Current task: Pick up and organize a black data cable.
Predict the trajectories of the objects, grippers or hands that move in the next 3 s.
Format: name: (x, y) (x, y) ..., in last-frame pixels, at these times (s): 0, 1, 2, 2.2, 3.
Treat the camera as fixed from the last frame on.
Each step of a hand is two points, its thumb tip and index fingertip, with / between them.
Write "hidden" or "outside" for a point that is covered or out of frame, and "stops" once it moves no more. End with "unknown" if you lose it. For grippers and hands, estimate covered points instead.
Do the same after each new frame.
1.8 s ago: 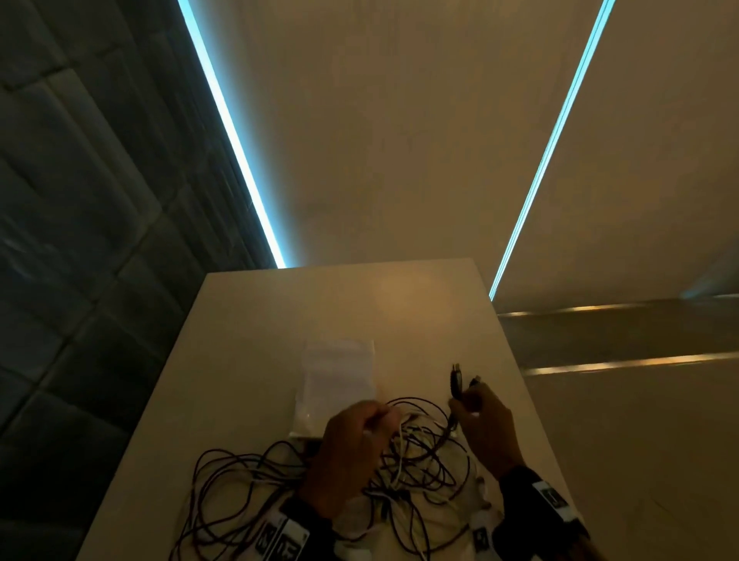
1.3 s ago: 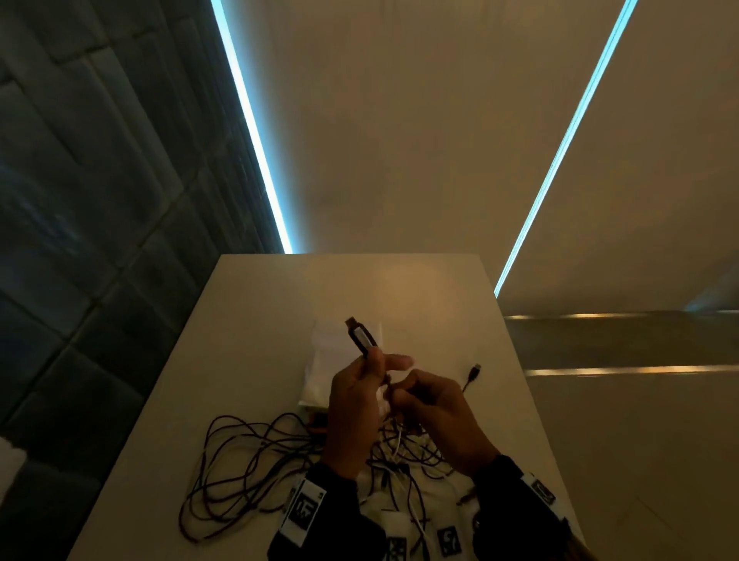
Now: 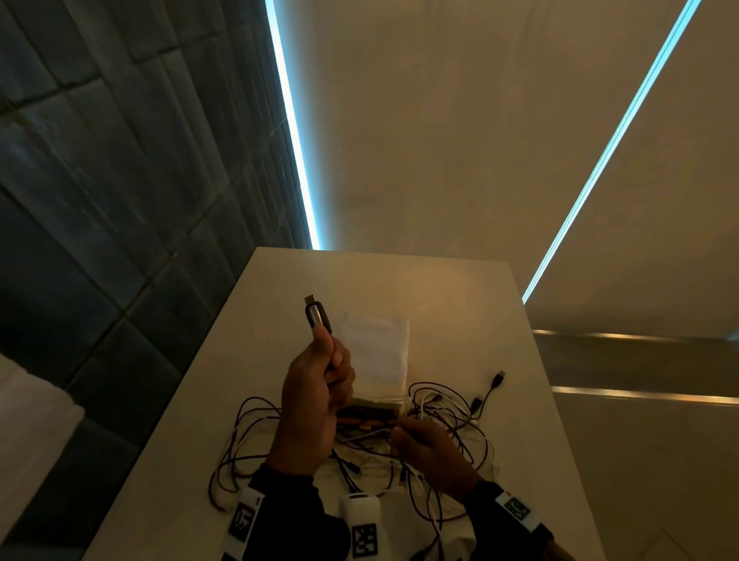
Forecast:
black data cable with silver-trimmed plug: (364, 433) (353, 393) (360, 355) (350, 384) (329, 420)
left hand: (319, 328)/(339, 366) (313, 337)/(328, 360) (319, 350)/(335, 374) (321, 338)/(338, 361) (296, 328)/(313, 353)
right hand: (389, 425)/(399, 448) (368, 405)/(372, 414) (385, 373)/(385, 388) (363, 407)/(370, 415) (382, 426)/(388, 446)

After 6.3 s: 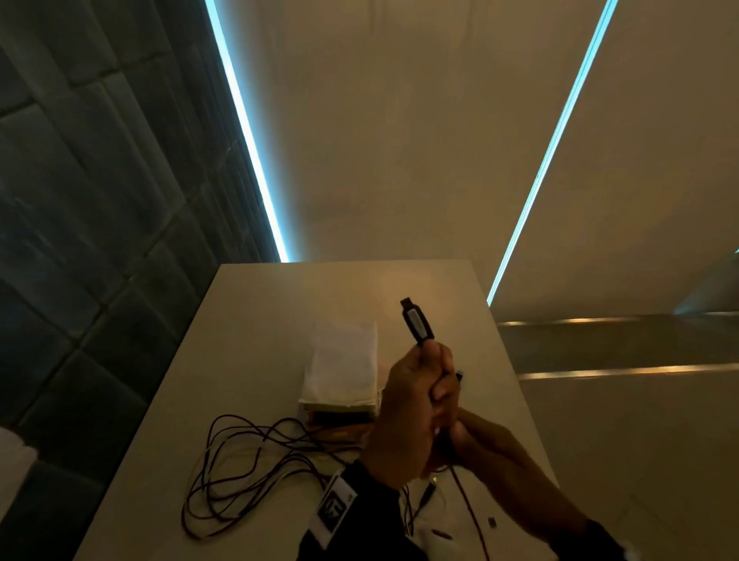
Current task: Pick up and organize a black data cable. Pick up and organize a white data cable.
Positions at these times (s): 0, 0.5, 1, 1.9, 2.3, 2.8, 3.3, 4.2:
black data cable with silver-trimmed plug: (446, 457) hidden hidden (349, 434) (345, 441) (308, 461) (305, 458) (275, 473)
white data cable: (391, 413) (391, 413) (391, 413) (362, 381) (339, 385) (324, 417) (297, 431) (311, 434)

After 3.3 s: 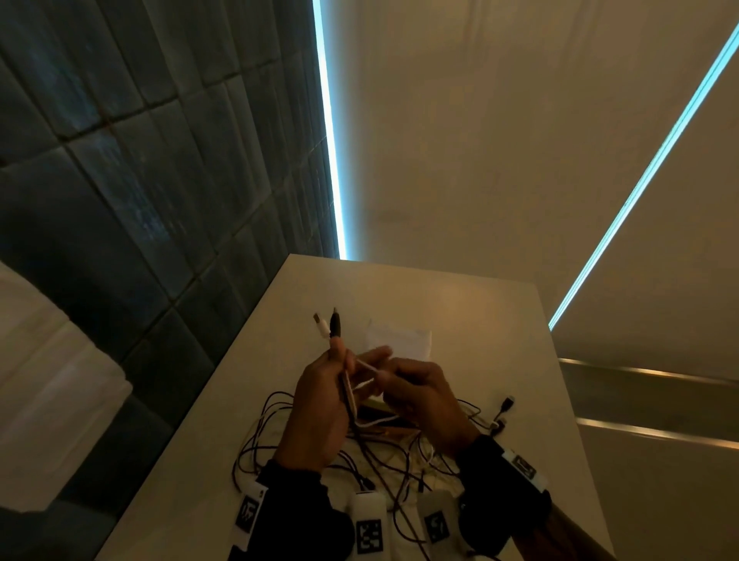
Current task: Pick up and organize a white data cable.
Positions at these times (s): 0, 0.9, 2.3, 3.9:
black data cable with silver-trimmed plug: (360, 442) (334, 448) (339, 434) (331, 448)
white data cable: (358, 414) (364, 421) (365, 418) (374, 365)
left hand: (336, 336)/(359, 368) (300, 331)/(317, 363) (306, 329)/(324, 359) (317, 338)/(333, 368)
right hand: (383, 375)/(382, 393) (403, 441)/(395, 454) (391, 439)/(386, 452) (394, 378)/(393, 390)

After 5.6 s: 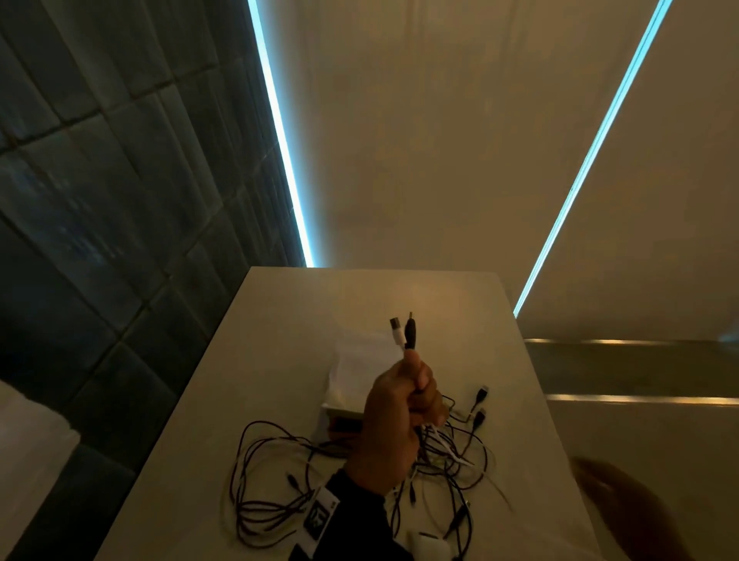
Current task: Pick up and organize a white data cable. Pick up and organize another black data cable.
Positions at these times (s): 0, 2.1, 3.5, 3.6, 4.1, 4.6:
black data cable with silver-trimmed plug: (427, 445) (393, 441) (374, 446) (375, 445) (344, 452) (313, 461)
white data cable: (441, 440) (407, 437) (384, 445) (380, 447) (358, 451) (336, 464)
plain black data cable: (271, 480) (271, 480) (382, 386) (375, 392) (355, 416) (349, 400)
left hand: (411, 351)/(422, 387) (365, 337)/(385, 356) (368, 344)/(389, 378) (362, 341)/(380, 383) (315, 340)/(330, 376) (277, 353)/(293, 380)
right hand: (571, 467)/(571, 454) (556, 470)/(577, 490) (394, 394)/(391, 415) (382, 388)/(378, 410) (369, 415)/(378, 433) (376, 407)/(375, 427)

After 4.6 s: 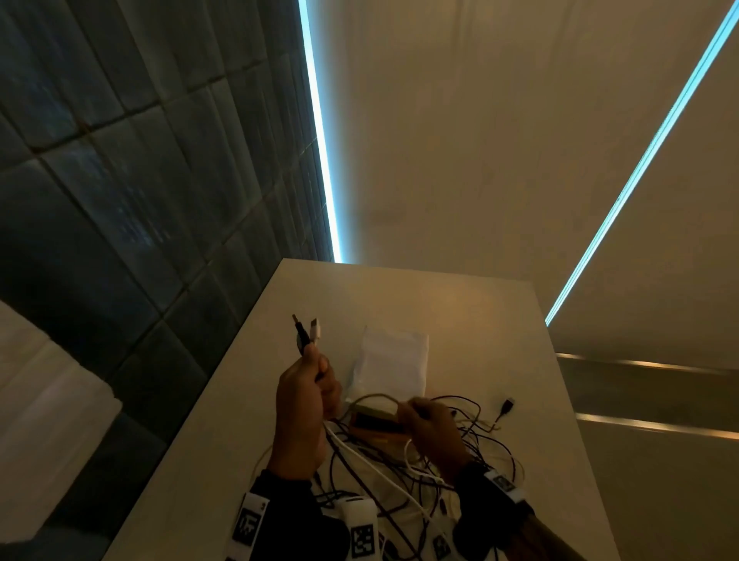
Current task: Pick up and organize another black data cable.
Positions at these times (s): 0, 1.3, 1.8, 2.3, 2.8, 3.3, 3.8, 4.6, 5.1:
black data cable with silver-trimmed plug: (338, 453) (335, 453) (327, 457) (354, 442) (329, 448) (312, 463) (322, 451) (303, 447) (296, 452)
white data cable: (360, 459) (360, 462) (356, 464) (372, 456) (350, 461) (336, 468) (356, 440) (329, 460) (325, 463)
plain black data cable: (375, 397) (347, 422) (353, 365) (355, 407) (340, 414) (337, 394) (334, 390) (324, 419) (322, 420)
left hand: (310, 344)/(323, 372) (295, 341)/(310, 368) (316, 353)/(332, 381) (317, 334)/(332, 363) (293, 341)/(307, 368) (290, 343)/(304, 371) (308, 347)/(336, 366) (267, 356)/(278, 377) (269, 351)/(282, 378)
right hand: (400, 407)/(398, 427) (376, 440)/(385, 461) (377, 380)/(375, 394) (363, 407)/(364, 427) (357, 422)/(362, 447) (355, 399)/(356, 419) (345, 382)/(340, 399) (345, 431)/(338, 450) (346, 437)/(342, 441)

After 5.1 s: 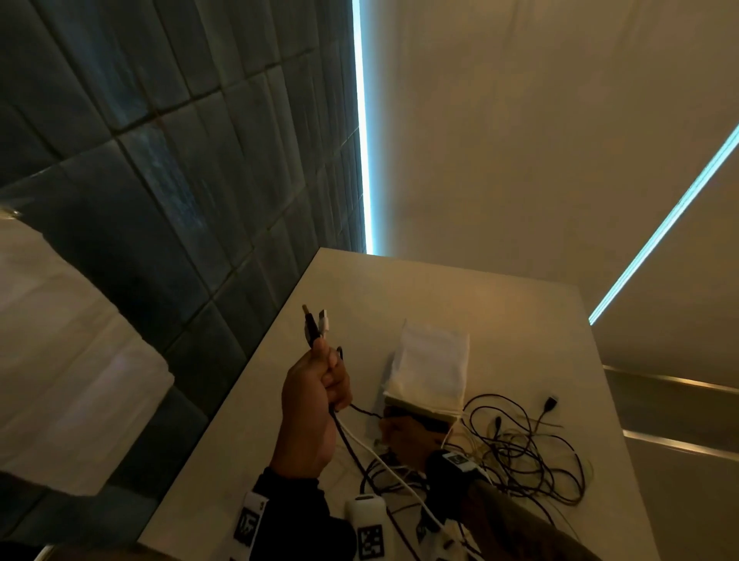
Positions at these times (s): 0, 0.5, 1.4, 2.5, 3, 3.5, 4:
black data cable with silver-trimmed plug: (346, 442) (358, 449) (370, 428) (390, 426) (371, 421) (349, 427) (356, 450)
white data cable: (375, 456) (392, 456) (395, 444) (410, 437) (395, 442) (377, 442) (387, 461)
plain black data cable: (365, 412) (371, 380) (375, 402) (383, 351) (365, 351) (345, 363) (383, 363)
left hand: (322, 340)/(335, 367) (344, 353)/(358, 374) (338, 336)/(347, 359) (350, 315)/(366, 343) (323, 306)/(337, 339) (309, 321)/(322, 353) (348, 354)/(366, 371)
right hand: (382, 430)/(379, 433) (385, 360)/(386, 394) (390, 425)/(392, 441) (395, 366)/(388, 395) (388, 398)/(392, 422) (401, 430)/(395, 446) (394, 374)/(390, 396)

